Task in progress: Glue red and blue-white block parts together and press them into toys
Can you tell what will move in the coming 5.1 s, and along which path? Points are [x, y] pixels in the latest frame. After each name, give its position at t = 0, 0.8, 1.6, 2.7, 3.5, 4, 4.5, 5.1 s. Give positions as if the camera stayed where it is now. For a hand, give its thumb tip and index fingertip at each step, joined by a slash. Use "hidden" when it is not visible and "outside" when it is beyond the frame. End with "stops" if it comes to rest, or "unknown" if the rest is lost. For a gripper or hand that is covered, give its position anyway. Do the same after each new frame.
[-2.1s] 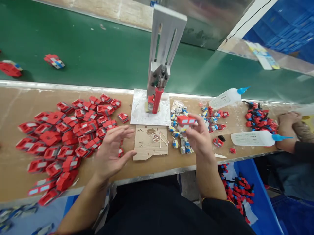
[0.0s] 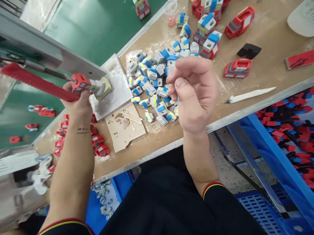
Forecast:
red block part: hidden hidden [82, 129] [96, 131] [96, 132] [92, 133] [91, 131] [94, 129]
thin glue swab: hidden hidden [112, 126] [75, 129] [80, 129] [84, 125] [100, 123] [105, 122]
left hand: [91, 90]/[77, 85] [97, 119]/[96, 114] [79, 135]/[88, 123] [102, 135]/[93, 125] [102, 135]/[93, 125] [98, 134]/[89, 126] [97, 133]/[89, 126] [101, 131]/[91, 124]
right hand: [184, 69]/[169, 66] [132, 117]/[132, 117] [112, 126]/[112, 129] [66, 126]/[83, 122] [69, 127]/[91, 123] [77, 123]/[92, 121] [98, 119]/[105, 119] [104, 119]/[110, 120]

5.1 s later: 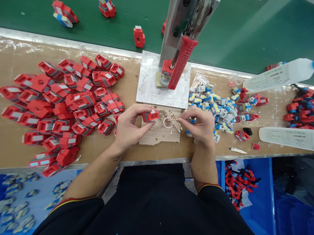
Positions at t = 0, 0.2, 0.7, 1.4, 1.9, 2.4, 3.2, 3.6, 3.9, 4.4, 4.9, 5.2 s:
red block part: [151, 116] [155, 119] [156, 120] [154, 120] [146, 114] [144, 112] [161, 143] [162, 144] [161, 144] [155, 137] [167, 166] [163, 147]
blue-white block part: hidden hidden hidden hidden hidden hidden [189, 150] [175, 151] [172, 154] [161, 147] [168, 183] [165, 161]
left hand: [156, 121]/[154, 111] [158, 124]/[158, 115] [159, 125]/[159, 116] [155, 123]/[158, 114] [152, 120]/[149, 108] [150, 118]/[145, 104] [159, 148]/[165, 128] [162, 149]/[166, 130] [164, 152]/[166, 131] [167, 154]/[161, 128] [170, 193]/[173, 168] [164, 168]/[164, 138]
right hand: [176, 118]/[181, 122] [180, 119]/[186, 124] [170, 121]/[176, 125] [182, 119]/[188, 124] [193, 119]/[192, 115] [195, 106]/[191, 106] [184, 164]/[185, 137] [170, 155]/[169, 147] [166, 155]/[167, 149] [162, 154]/[170, 149] [163, 189]/[166, 158] [164, 171]/[164, 132]

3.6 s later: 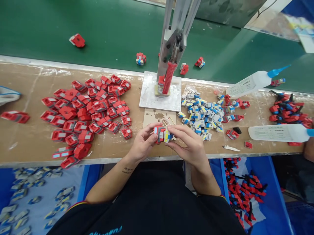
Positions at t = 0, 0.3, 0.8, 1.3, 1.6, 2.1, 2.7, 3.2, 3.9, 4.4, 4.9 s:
assembled red and blue-white toy: [161, 83] [161, 83] [161, 83] [161, 83] [161, 83] [161, 83] [161, 83] [139, 99] [156, 129] [200, 80] [184, 67]
red block part: [159, 134] [158, 133] [153, 125] [162, 142] [159, 131] [157, 91] [157, 90] [131, 112] [135, 132] [126, 86] [152, 74]
blue-white block part: [168, 135] [166, 138] [158, 133] [163, 153] [160, 141] [158, 99] [160, 96] [122, 120] [124, 137] [129, 94] [149, 82]
red press lever: [169, 78] [169, 78] [169, 78] [169, 78] [169, 78] [169, 75] outside outside stops
left hand: [158, 135]/[162, 125] [160, 137]/[162, 124] [163, 139]/[157, 119] [165, 163]/[164, 136] [160, 147]/[159, 123] [158, 101]/[161, 92] [159, 100]/[163, 89] [117, 122]/[133, 107] [116, 138]/[137, 126] [125, 95]/[123, 85] [157, 85]/[149, 67]
right hand: [165, 141]/[163, 129] [163, 142]/[161, 131] [159, 140]/[162, 128] [160, 165]/[160, 135] [160, 151]/[159, 121] [158, 100]/[155, 90] unknown

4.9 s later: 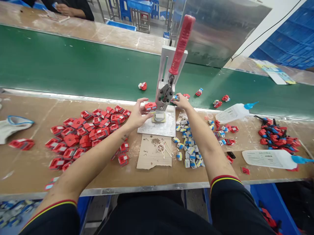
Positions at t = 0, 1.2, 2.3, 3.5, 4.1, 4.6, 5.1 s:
assembled red and blue-white toy: [178, 98] [189, 105] stops
red block part: [151, 106] [159, 111] stops
blue-white block part: [148, 112] hidden hidden [157, 118] stops
red press lever: [182, 44] [167, 114] [166, 116] [163, 112] stops
left hand: [154, 115]/[148, 101] [162, 119]/[156, 104] [163, 117]/[163, 109] [138, 119]/[139, 105] [123, 138]/[127, 134] [121, 141]/[127, 139] [122, 138]/[127, 136]
right hand: [173, 102]/[174, 97] [169, 102]/[165, 88] [169, 123]/[160, 121] [198, 132]/[196, 126] [164, 154]/[162, 156] [162, 145]/[160, 147] [161, 146]/[160, 148]

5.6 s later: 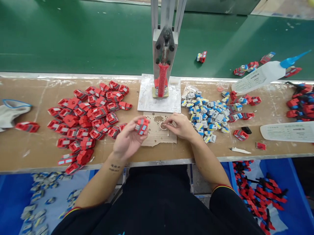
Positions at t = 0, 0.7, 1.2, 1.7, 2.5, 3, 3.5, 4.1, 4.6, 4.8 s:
red block part: [142, 126] [144, 114] [150, 125] [151, 126] [148, 125] [147, 120] [151, 122] stops
thin glue swab: [165, 124] [167, 124] [156, 120] [153, 121] [156, 120] [166, 124] [164, 120] [159, 122] stops
left hand: [138, 122]/[142, 118] [150, 120]/[145, 109] [157, 131]/[152, 120] [157, 132]/[153, 122] [156, 129]/[151, 120] [154, 125]/[150, 114] [155, 127]/[152, 116] stops
right hand: [164, 123]/[164, 125] [166, 124]/[166, 126] [162, 118]/[168, 121] [158, 120]/[164, 121] [160, 120]/[164, 123] [166, 123]/[166, 126] [170, 119]/[175, 120] [161, 122]/[166, 125] [164, 120]/[169, 123] [165, 119]/[170, 122]

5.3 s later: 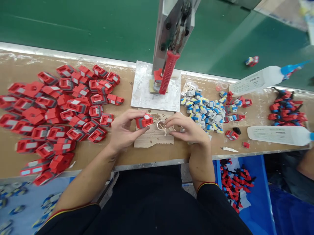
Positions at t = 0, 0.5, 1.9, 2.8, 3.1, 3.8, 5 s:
red block part: [144, 121] [141, 119] [152, 141] [158, 139] [170, 141] [166, 140] [146, 59]
blue-white block part: hidden hidden [177, 143] [165, 149] [171, 154] [166, 153] [149, 71]
left hand: [150, 127]/[146, 115] [147, 125]/[142, 112] [154, 150]/[153, 132] [157, 147]/[158, 135] [167, 172]/[162, 135] [166, 167]/[166, 134] [158, 68]/[146, 55]
right hand: [170, 131]/[167, 132] [184, 105]/[180, 102] [171, 157]/[177, 136] [157, 162]/[161, 132] [164, 170]/[172, 133] [162, 166]/[165, 130] [155, 106]/[154, 91]

